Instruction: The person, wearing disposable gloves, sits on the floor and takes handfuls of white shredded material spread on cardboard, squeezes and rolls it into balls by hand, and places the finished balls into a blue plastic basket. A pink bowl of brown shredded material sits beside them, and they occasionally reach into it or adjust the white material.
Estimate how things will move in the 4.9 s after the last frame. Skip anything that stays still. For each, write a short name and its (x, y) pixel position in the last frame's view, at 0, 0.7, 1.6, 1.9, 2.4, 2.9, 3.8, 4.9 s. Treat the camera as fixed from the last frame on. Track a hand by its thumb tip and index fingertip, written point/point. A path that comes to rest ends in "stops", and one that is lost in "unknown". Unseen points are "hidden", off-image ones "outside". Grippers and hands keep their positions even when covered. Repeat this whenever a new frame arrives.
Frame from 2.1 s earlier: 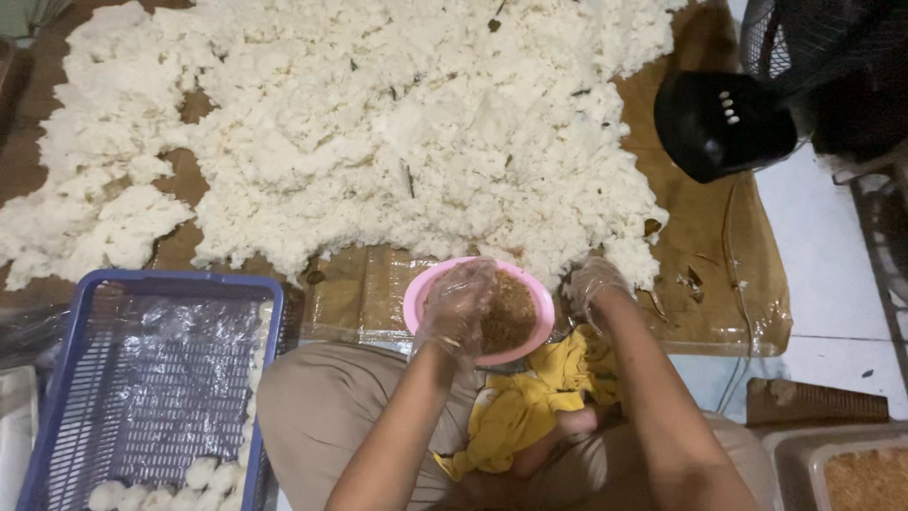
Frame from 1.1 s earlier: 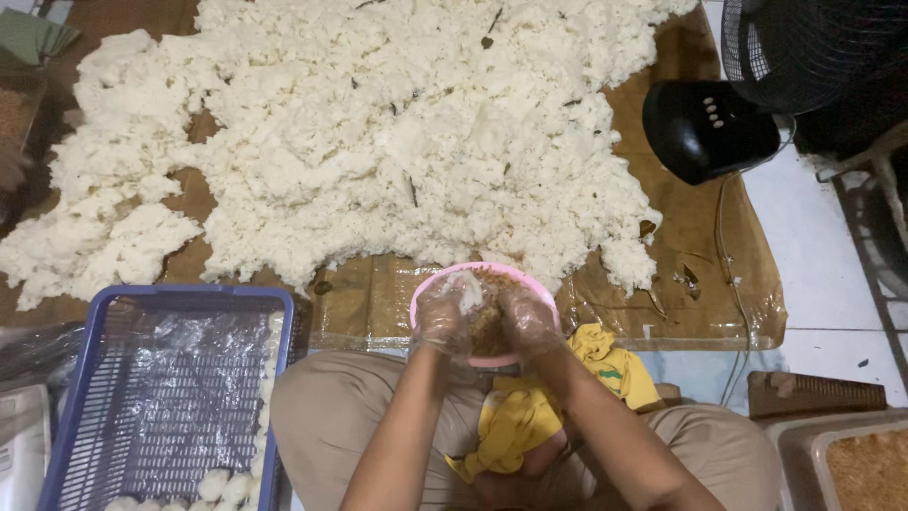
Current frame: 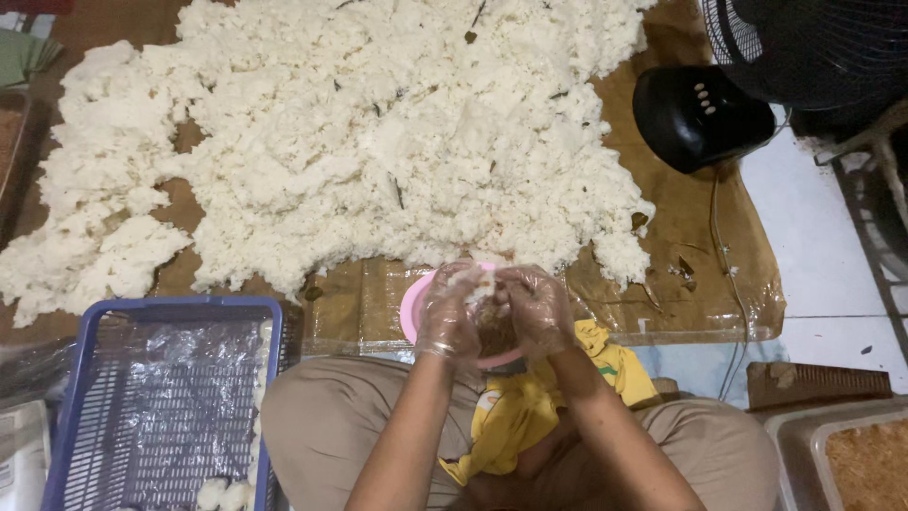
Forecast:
white rice ball: (481, 288) (475, 293) (476, 290) (469, 291) (328, 296) hidden hidden hidden
white rice ball: hidden hidden hidden hidden hidden hidden (561, 270) (468, 306)
left hand: (460, 325)/(476, 275) (469, 264)/(481, 271) (471, 273)/(478, 268) (465, 273)/(470, 273) (331, 300)/(326, 290) (221, 473)/(208, 489) (433, 281)/(426, 275) (455, 277)/(462, 284)
right hand: (506, 285)/(497, 280) (468, 312)/(465, 282) (494, 288)/(487, 285) (487, 289)/(474, 276) (532, 274)/(541, 264) (557, 271)/(563, 257) (546, 269)/(549, 255) (455, 308)/(454, 282)

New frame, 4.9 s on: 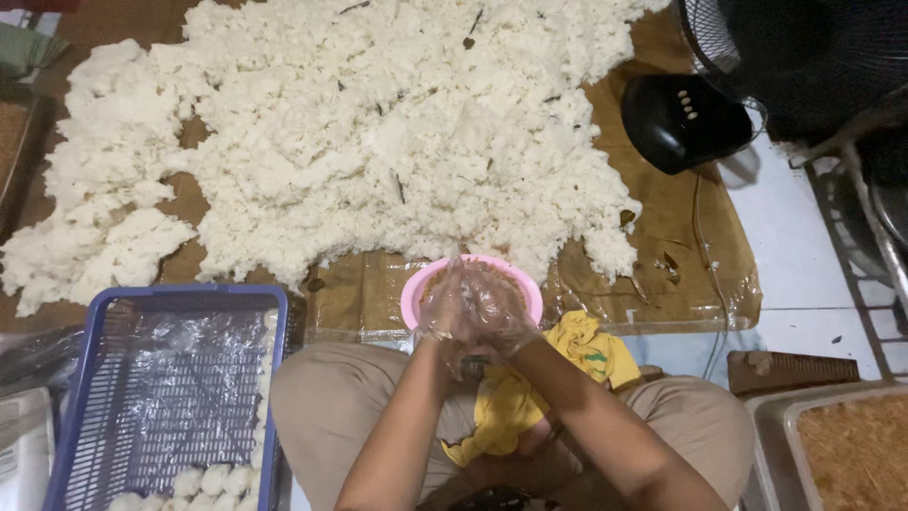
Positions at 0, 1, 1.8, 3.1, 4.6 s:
white rice ball: (467, 294) (463, 288) (470, 275) (472, 241) (496, 300)
left hand: (454, 267)/(461, 275) (458, 277)/(468, 260) (450, 270)/(461, 258) (460, 254)/(476, 275) (496, 320)/(502, 266)
right hand: (456, 294)/(454, 271) (479, 284)/(474, 279) (501, 300)/(496, 301) (488, 254)/(472, 239) (564, 216)/(566, 207)

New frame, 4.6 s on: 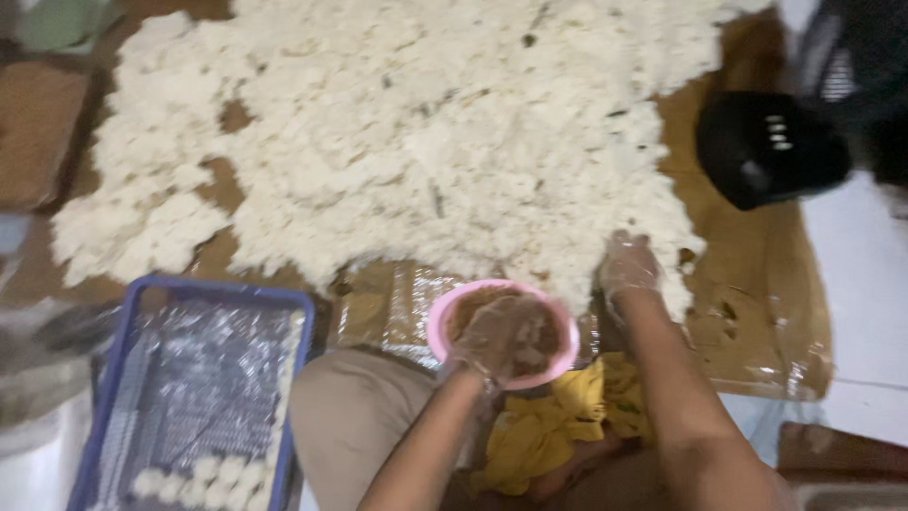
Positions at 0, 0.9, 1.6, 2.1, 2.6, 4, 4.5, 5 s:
white rice ball: (528, 345) hidden (201, 465) stops
white rice ball: hidden hidden (622, 289) (479, 308) (480, 305) (499, 308) (492, 302) (498, 323)
left hand: (524, 357)/(539, 302) (230, 423)/(205, 447) (323, 303)/(313, 308) (467, 283)/(486, 287) (482, 292)/(472, 288) (506, 306)/(497, 284) (515, 320)/(482, 267) (506, 330)/(504, 306)
right hand: (614, 249)/(617, 237) (591, 269)/(590, 263) (600, 304)/(607, 293) (493, 315)/(495, 294) (493, 358)/(492, 341) (489, 317)/(490, 289) (499, 318)/(491, 286) (568, 325)/(559, 303)

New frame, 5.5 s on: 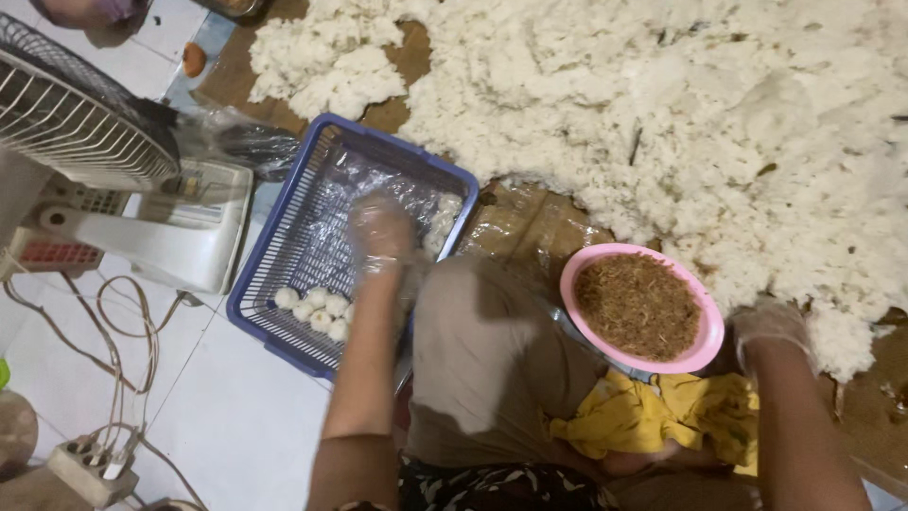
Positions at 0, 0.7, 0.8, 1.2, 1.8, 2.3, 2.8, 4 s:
white rice ball: (377, 217) (306, 290) stops
white rice ball: hidden hidden hidden (792, 319) (663, 296) (634, 271) (684, 300) (693, 294)
left hand: (391, 204)/(388, 203) (376, 209)/(363, 208) (417, 194)/(402, 182) (652, 242)/(650, 223) (646, 249)/(666, 265) (627, 252)/(623, 254) (654, 294)/(670, 271) (651, 314)/(677, 276)
right hand: (755, 336)/(747, 326) (748, 282)/(757, 281) (760, 278)/(770, 274) (730, 305)/(743, 309) (642, 283)/(650, 262) (598, 324)/(615, 297) (675, 296)/(672, 292) (678, 280)/(665, 266)

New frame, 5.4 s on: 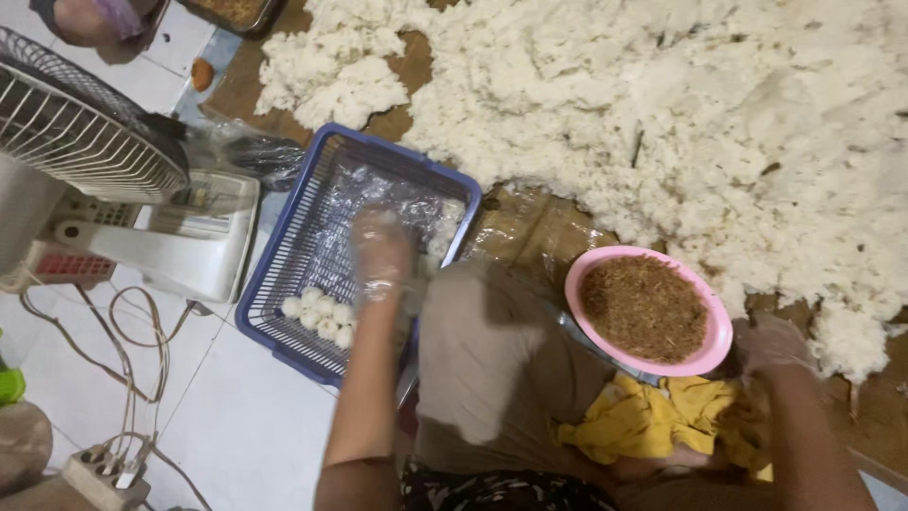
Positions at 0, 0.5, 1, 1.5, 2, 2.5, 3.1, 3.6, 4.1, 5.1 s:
white rice ball: (377, 227) (338, 257) (305, 283) stops
white rice ball: hidden hidden (788, 304) (664, 294) (637, 277) (671, 308) (683, 294) (654, 298) (690, 302) (682, 298)
left hand: (397, 221)/(387, 213) (331, 287)/(322, 281) (601, 212)/(592, 198) (647, 252)/(675, 275) (643, 264)/(642, 258) (648, 301)/(681, 285) (653, 328)/(685, 311) (667, 294)/(673, 280) (683, 301)/(682, 276) (659, 255)/(662, 280)
right hand: (736, 330)/(744, 318) (751, 323)/(761, 301) (745, 315)/(743, 306) (645, 299)/(651, 276) (617, 332)/(638, 311) (681, 302)/(679, 298) (689, 301)/(685, 292) (631, 314)/(636, 289) (706, 290)/(696, 288) (701, 293)/(687, 268)

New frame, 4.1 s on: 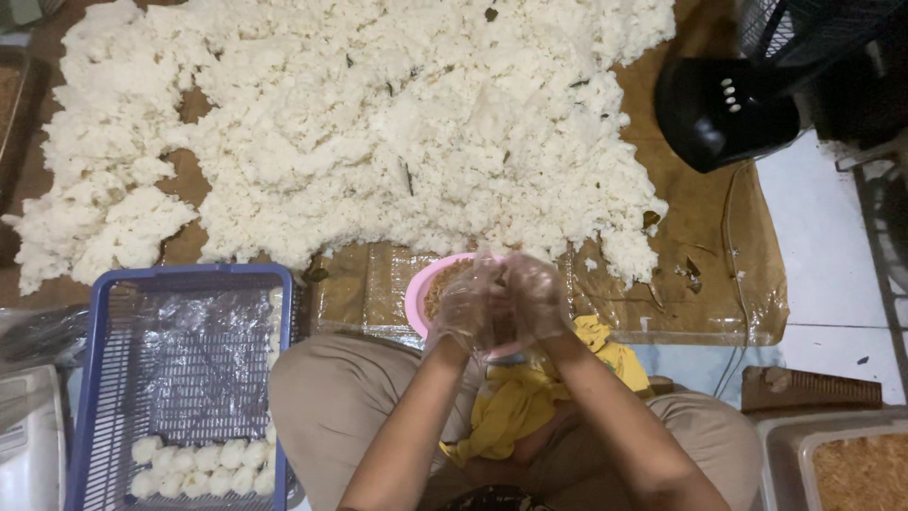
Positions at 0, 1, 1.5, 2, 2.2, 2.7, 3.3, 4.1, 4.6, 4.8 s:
white rice ball: (497, 284) (477, 286) (484, 284) (492, 279) (482, 287) (480, 283) (252, 306) (255, 427) stops
white rice clump: hidden hidden hidden hidden hidden hidden hidden hidden (587, 243) (563, 237)
left hand: (499, 284)/(493, 264) (461, 257)/(482, 274) (480, 259)/(489, 259) (487, 252)/(496, 263) (477, 252)/(485, 257) (474, 262)/(483, 268) (289, 309)/(272, 293) (303, 290)/(286, 277) (485, 300)/(495, 269) (478, 284)/(469, 263)
right hand: (507, 267)/(502, 269) (484, 276)/(466, 261) (483, 288)/(472, 279) (495, 278)/(490, 276) (569, 257)/(568, 253) (658, 277)/(682, 260) (588, 281)/(594, 276) (558, 261)/(576, 247) (570, 241)/(571, 231) (541, 233)/(541, 230)

